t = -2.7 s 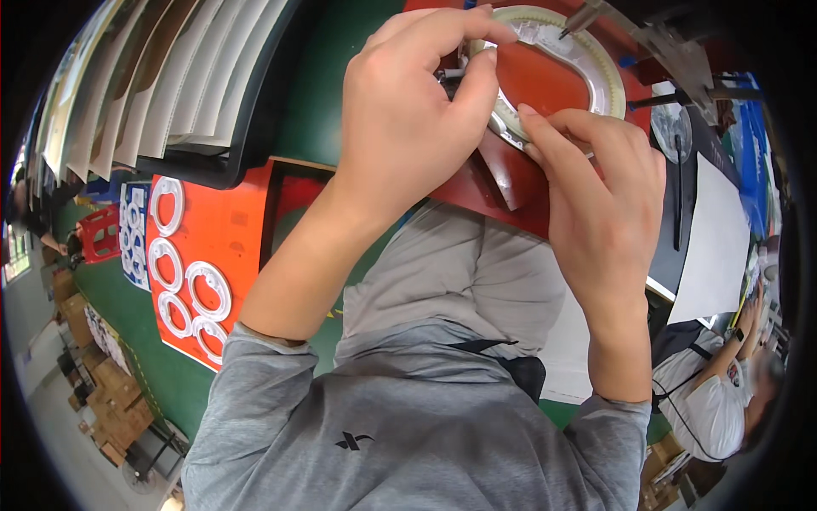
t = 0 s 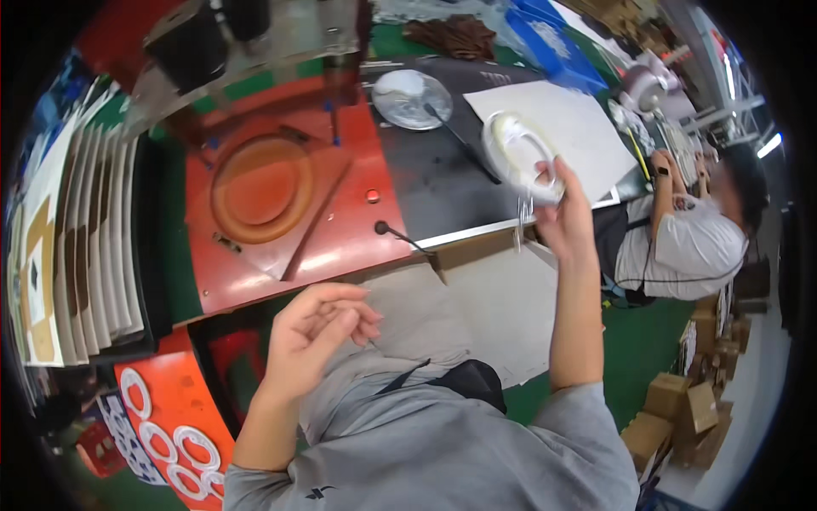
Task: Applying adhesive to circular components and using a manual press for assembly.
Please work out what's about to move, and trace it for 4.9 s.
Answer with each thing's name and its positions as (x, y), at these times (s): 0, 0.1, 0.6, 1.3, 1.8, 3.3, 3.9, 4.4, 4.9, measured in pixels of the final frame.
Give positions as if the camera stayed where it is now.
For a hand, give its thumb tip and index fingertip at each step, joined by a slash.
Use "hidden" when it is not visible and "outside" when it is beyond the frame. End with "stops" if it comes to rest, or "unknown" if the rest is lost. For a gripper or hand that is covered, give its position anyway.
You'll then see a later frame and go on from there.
white ring assembly with beige rim and metal tab: (522, 157) (576, 152) (578, 169) (578, 169) (578, 169) hidden hidden hidden hidden
left hand: (355, 312)/(369, 289) (344, 319)/(360, 287) (335, 325)/(350, 262) (325, 328)/(317, 270) (335, 328)/(327, 271) (336, 328)/(327, 271) (332, 329)/(327, 271) stops
right hand: (562, 161)/(543, 168) (594, 160)/(581, 166) (554, 204)/(546, 186) (363, 322)/(350, 285) (366, 325)/(353, 289) stops

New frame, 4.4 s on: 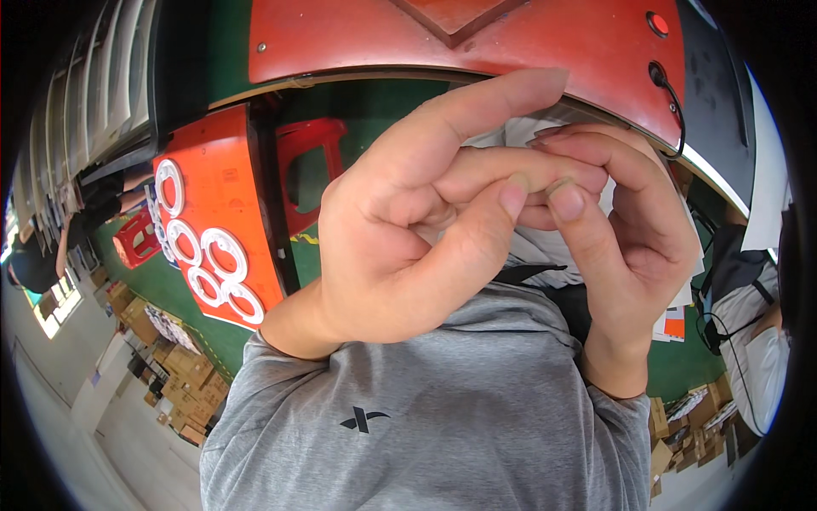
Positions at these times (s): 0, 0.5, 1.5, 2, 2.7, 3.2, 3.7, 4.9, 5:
left hand: (496, 188)/(528, 77) (494, 192)/(528, 67) (505, 197)/(532, 66) (512, 190)/(530, 81) (516, 207)/(537, 72) (518, 201)/(543, 75) (514, 215)/(540, 82) (521, 198)/(534, 78) (519, 197)/(533, 78)

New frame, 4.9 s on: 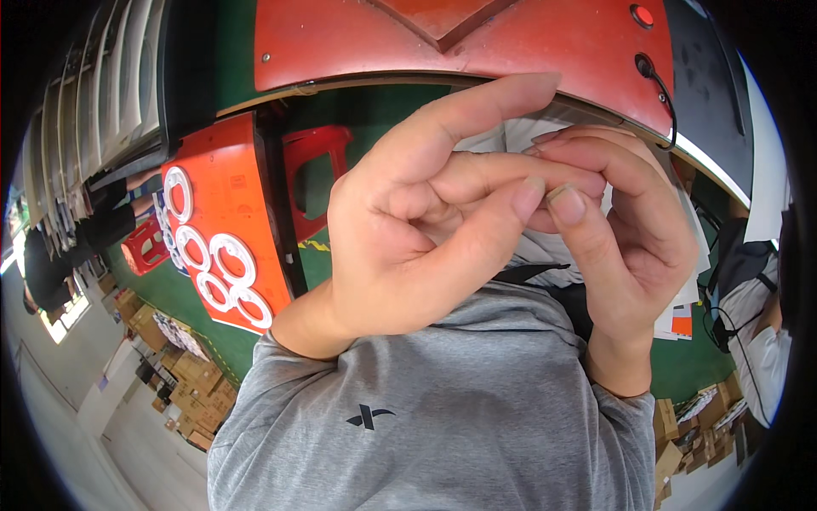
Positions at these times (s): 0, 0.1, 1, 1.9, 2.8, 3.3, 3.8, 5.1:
left hand: (514, 192)/(522, 78) (511, 191)/(521, 78) (488, 192)/(519, 72) (504, 195)/(523, 75) (515, 191)/(521, 83) (501, 207)/(521, 70) (515, 190)/(524, 92) (510, 204)/(544, 91)
right hand: (561, 202)/(558, 148) (559, 203)/(557, 150) (582, 188)/(562, 136) (572, 191)/(561, 137) (561, 182)/(554, 135) stops

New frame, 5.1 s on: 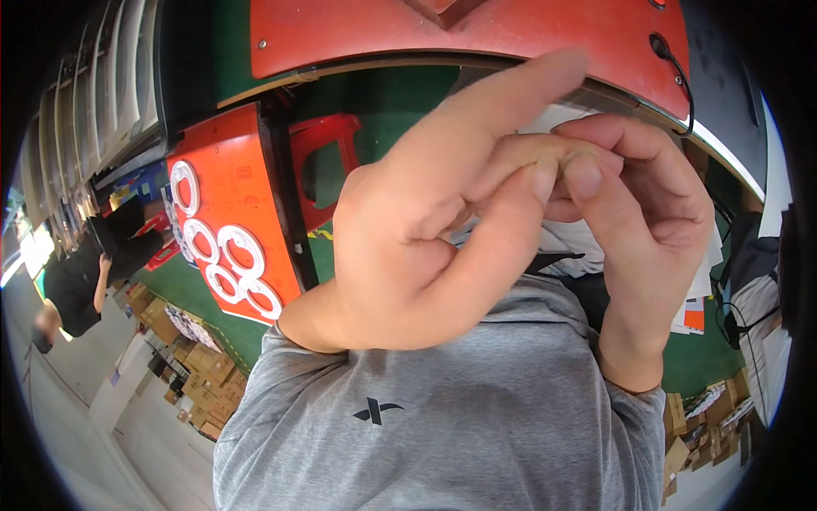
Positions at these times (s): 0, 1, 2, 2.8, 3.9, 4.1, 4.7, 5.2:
left hand: (523, 190)/(557, 67) (536, 209)/(537, 23) (529, 187)/(527, 47) (526, 213)/(516, 12) (526, 193)/(507, 14) (525, 194)/(501, 23) (108, 275)/(103, 232) (214, 186)/(201, 177)
right hand: (575, 169)/(570, 120) (603, 180)/(568, 123) (584, 194)/(569, 128) (604, 176)/(563, 122) (600, 186)/(568, 131) (590, 191)/(573, 134) (516, 217)/(507, 208) (474, 183)/(470, 190)

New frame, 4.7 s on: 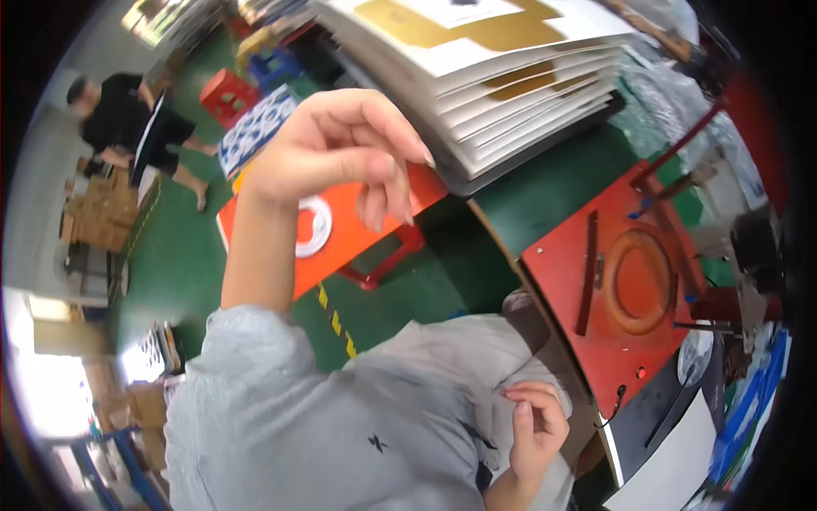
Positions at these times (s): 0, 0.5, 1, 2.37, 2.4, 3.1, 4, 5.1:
white plastic ring plate: (364, 157) (336, 142) (447, 278) (639, 279) stops
beige toothed ring with grey band: hidden hidden hidden outside outside (423, 286) (587, 420) (580, 377)
left hand: (385, 170)/(419, 158) (339, 166)/(343, 149) (436, 253)/(455, 224) outside outside (411, 226)/(409, 247) (532, 373)/(568, 353) (552, 337)/(572, 330)
right hand: (515, 402)/(512, 396) (494, 372)/(487, 372) (492, 372)/(486, 371) (541, 351)/(562, 320) (531, 353)/(551, 325) (375, 342)/(395, 318) (605, 440)/(633, 409) (657, 411)/(667, 414)

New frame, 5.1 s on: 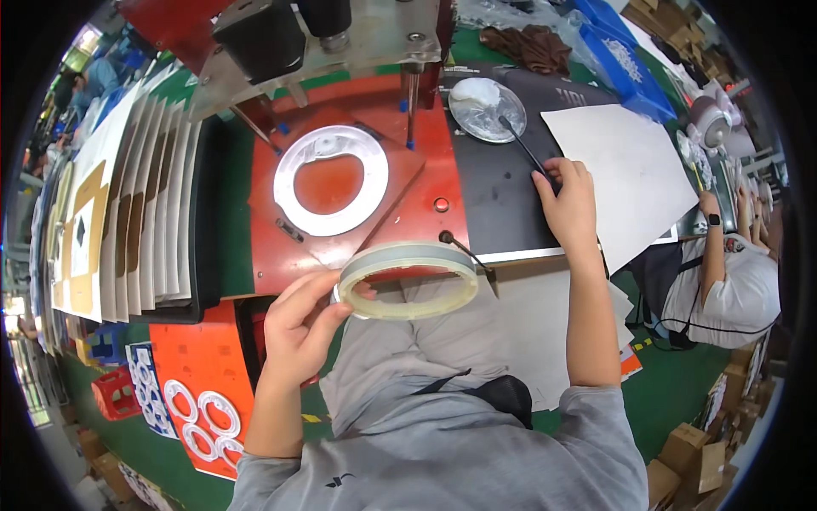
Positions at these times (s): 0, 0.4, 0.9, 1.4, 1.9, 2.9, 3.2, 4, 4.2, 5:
beige toothed ring with grey band: (407, 281) (403, 285) (403, 322) (406, 335) (373, 362) (342, 324) (298, 289) (325, 169) (323, 158) (311, 155)
black adhesive brush: (530, 153) (521, 111) (530, 115) (482, 236) (340, 311) (527, 152) (487, 170) stops
left hand: (342, 300)/(350, 274) (348, 302)/(346, 271) (338, 318)/(341, 288) (321, 314)/(322, 274) (288, 329)/(289, 302) (287, 331)/(280, 302) (263, 308)/(256, 279) (311, 180)/(292, 185) (312, 177)/(295, 184) (305, 193)/(298, 177)
right hand: (540, 176)/(552, 165) (537, 132)/(540, 128) (563, 140)/(556, 137) (558, 252)/(544, 230) (491, 294)/(468, 270) (561, 172)/(558, 161) (556, 168)/(557, 154) (342, 213)/(334, 196) (347, 200)/(348, 184) unknown

